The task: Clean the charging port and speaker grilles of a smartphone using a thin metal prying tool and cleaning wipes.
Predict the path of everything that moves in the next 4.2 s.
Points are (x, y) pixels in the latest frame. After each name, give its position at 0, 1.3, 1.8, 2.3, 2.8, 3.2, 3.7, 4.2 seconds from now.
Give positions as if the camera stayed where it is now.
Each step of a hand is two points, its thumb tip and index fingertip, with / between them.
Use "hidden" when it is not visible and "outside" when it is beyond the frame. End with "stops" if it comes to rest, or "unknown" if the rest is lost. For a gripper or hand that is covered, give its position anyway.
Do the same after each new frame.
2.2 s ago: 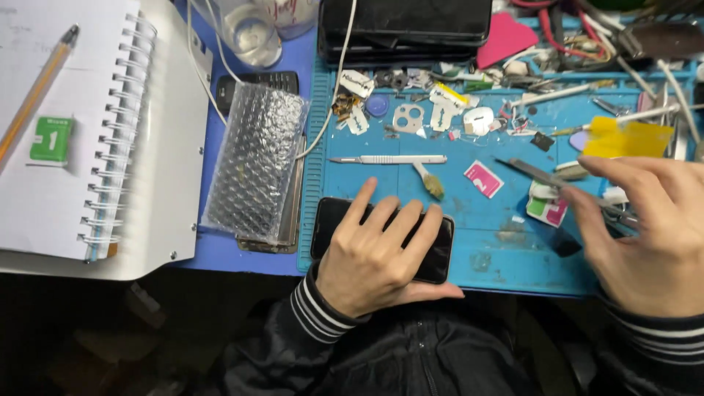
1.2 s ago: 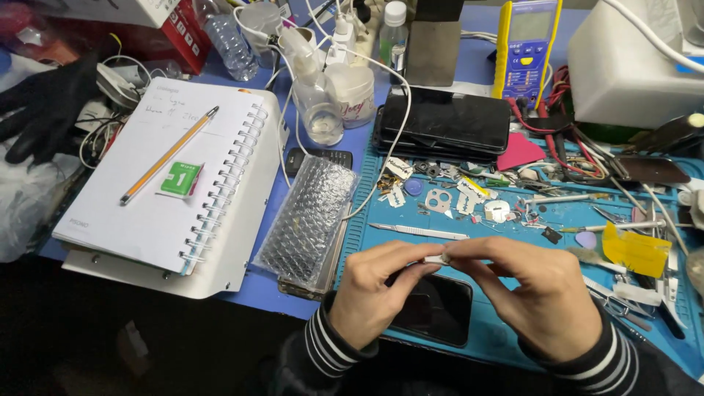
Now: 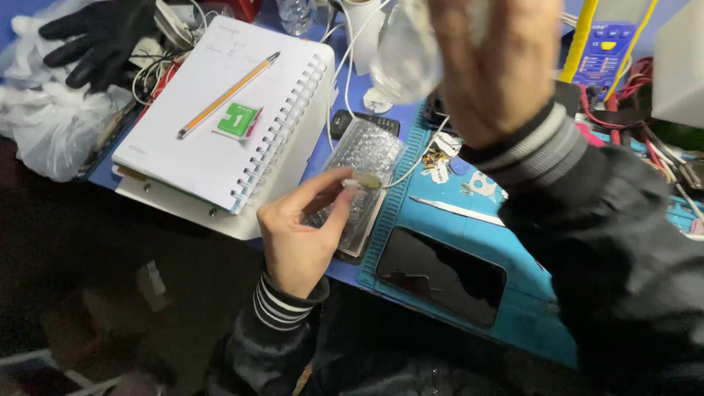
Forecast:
white smartphone with black screen: (441, 275) (441, 275) (441, 275) (441, 275) (451, 278) (476, 281) (531, 246) (517, 244)
cut-off toothbrush with yellowish bristles: (362, 181) (364, 194) (417, 197) (617, 239) (595, 266) (602, 268) (620, 262) (598, 251)
clear spray bottle: hidden (387, 49) (396, 74) stops
left hand: (352, 192)/(348, 172) (356, 213)/(354, 195) (408, 216)/(403, 201) (525, 315)/(515, 211) (496, 341)/(522, 258) (505, 331)/(568, 220) (545, 279)/(587, 197) (530, 269)/(562, 204)

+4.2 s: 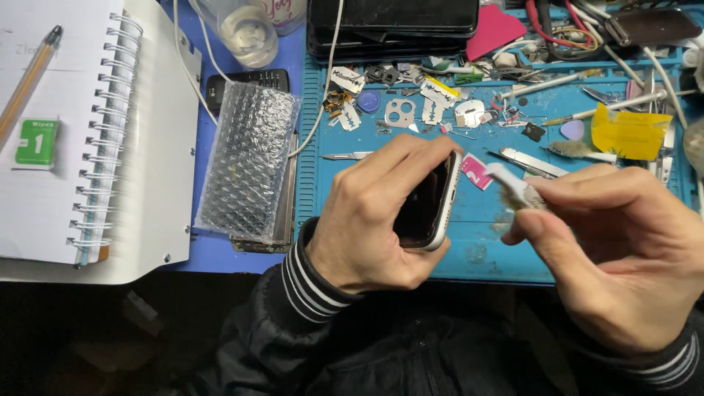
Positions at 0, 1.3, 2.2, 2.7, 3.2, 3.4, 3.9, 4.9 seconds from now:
cut-off toothbrush with yellowish bristles: (514, 188) (453, 202) (493, 190) (507, 195) (454, 191) (448, 198) (444, 194) (441, 194)
left hand: (441, 232)/(456, 146) (449, 232)/(455, 157) (443, 238)/(453, 151) (438, 236)/(448, 144) (441, 233)/(454, 157) (438, 233)/(451, 157) (437, 234)/(447, 155) (437, 245)/(456, 164)
right hand: (525, 227)/(549, 194) (469, 227)/(484, 204) (475, 223)/(503, 211) (511, 220)/(539, 202) (473, 224)/(489, 202) (470, 232)/(483, 207) (467, 209)/(475, 205) (461, 223)/(468, 205)

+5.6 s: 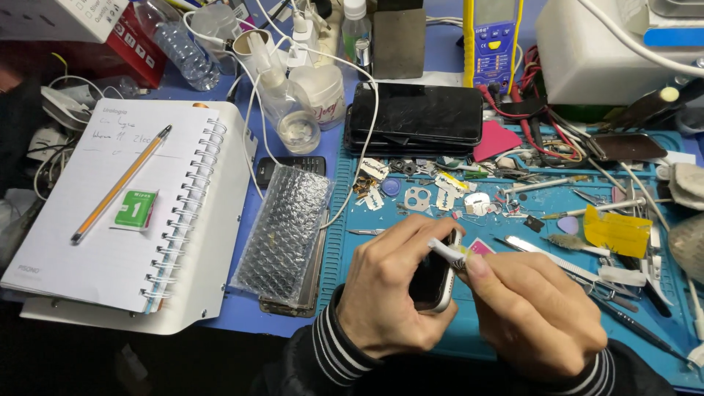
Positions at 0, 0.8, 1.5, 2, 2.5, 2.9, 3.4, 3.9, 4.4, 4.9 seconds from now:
cut-off toothbrush with yellowish bristles: (451, 254) (453, 258) (454, 253) (491, 230) (457, 255) (487, 240) (460, 254) (455, 253) (453, 251) (451, 262)
left hand: (447, 296)/(459, 230) (453, 294)/(460, 228) (452, 285)/(458, 223) (449, 289)/(452, 216) (449, 287)/(455, 223) (450, 291)/(452, 219) (451, 289)/(456, 228) stops
right hand: (467, 270)/(471, 262) (470, 288)/(475, 266) (475, 269)/(477, 259) (498, 247)/(507, 249) (478, 280)/(489, 258) (497, 270)/(514, 252) (481, 280)/(490, 264) (475, 285)/(481, 272) (471, 276)/(479, 263) (472, 291)/(477, 273)

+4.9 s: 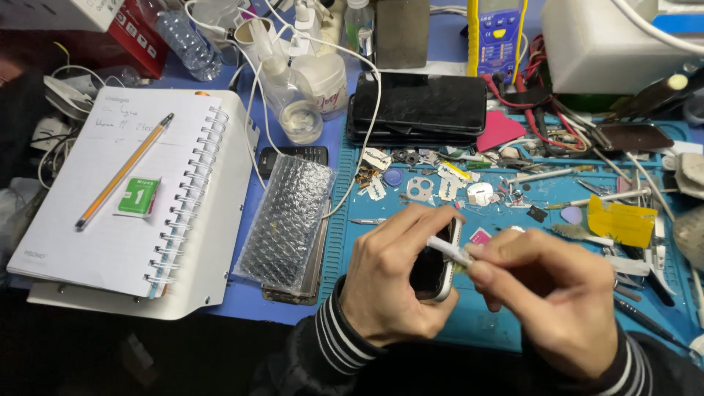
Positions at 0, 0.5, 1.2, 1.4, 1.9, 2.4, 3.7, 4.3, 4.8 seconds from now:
white smartphone with black screen: (433, 265) (432, 256) (429, 255) (431, 260) (429, 257) (428, 256) (433, 258) (436, 266) (420, 254)
cut-off toothbrush with yellowish bristles: (451, 252) (453, 236) (472, 241) (452, 242) (451, 240) (450, 234) (457, 239) (451, 246) (459, 257)
right hand: (473, 281)/(477, 263) (471, 257)/(470, 253) (488, 264)/(501, 244) (466, 256)/(471, 247) (467, 256)/(468, 248) (464, 244)/(470, 248) (477, 263)/(482, 246) (470, 275)/(475, 257) (476, 279)/(491, 266)

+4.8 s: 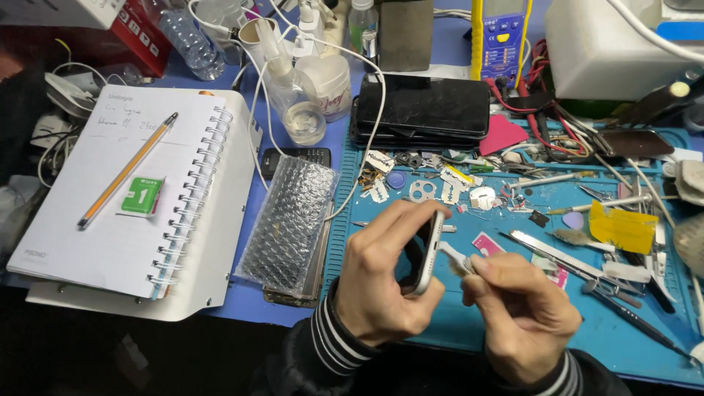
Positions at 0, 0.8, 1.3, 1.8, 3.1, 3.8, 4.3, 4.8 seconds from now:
white smartphone with black screen: (419, 254) (439, 249) (441, 268) (432, 263) (426, 260) (421, 252) (430, 257) (432, 259)
cut-off toothbrush with yellowish bristles: (456, 259) (475, 288) stops
white toothbrush with gray bristles: (580, 239) (580, 239) (566, 222) (552, 230) (454, 243) (479, 258) (460, 258) (453, 260)
piece of yellow tape: (623, 229) (623, 229) (613, 193) (619, 208) stops
left hand: (440, 279)/(452, 214) (443, 270)/(463, 206) (456, 292)/(464, 217) (450, 287)/(455, 215) (444, 284)/(459, 219) (436, 282)/(452, 213) (446, 280)/(456, 214) (448, 279)/(457, 212)
right hand: (473, 280)/(489, 267) (549, 280)/(553, 245) (578, 235)/(577, 206) (581, 247)/(580, 228) (478, 277)/(482, 271) (497, 292)/(496, 284) (470, 283)/(478, 276) (484, 283)/(493, 275)

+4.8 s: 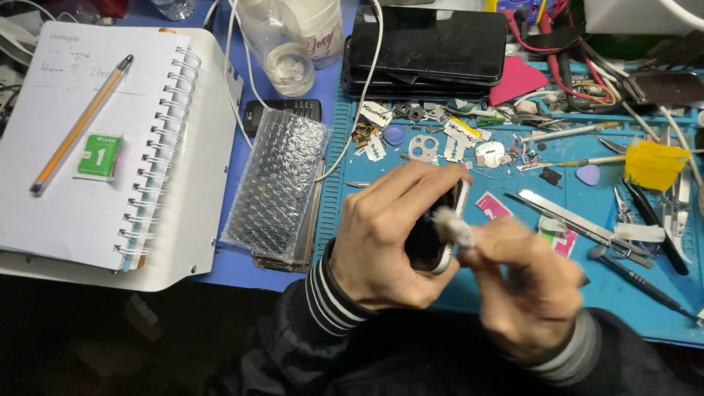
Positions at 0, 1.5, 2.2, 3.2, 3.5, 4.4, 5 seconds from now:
white smartphone with black screen: (432, 231) (426, 231) (431, 235) (425, 231) (414, 217) (421, 224) (421, 219)
white toothbrush with gray bristles: (454, 229) (457, 214) (462, 214) (457, 212) (549, 209) (481, 211) (452, 231)
left hand: (449, 253)/(464, 177) (445, 251)/(457, 181) (448, 255)/(458, 181) (444, 248)/(456, 177) (431, 244)/(446, 170) (439, 252)/(453, 173) (440, 249)/(457, 172)
right hand: (488, 256)/(499, 247) (487, 245)/(495, 235) (489, 244)/(489, 242) (485, 236)/(486, 225) (541, 253)/(558, 240) (476, 248)/(491, 244) (474, 262)/(472, 247)

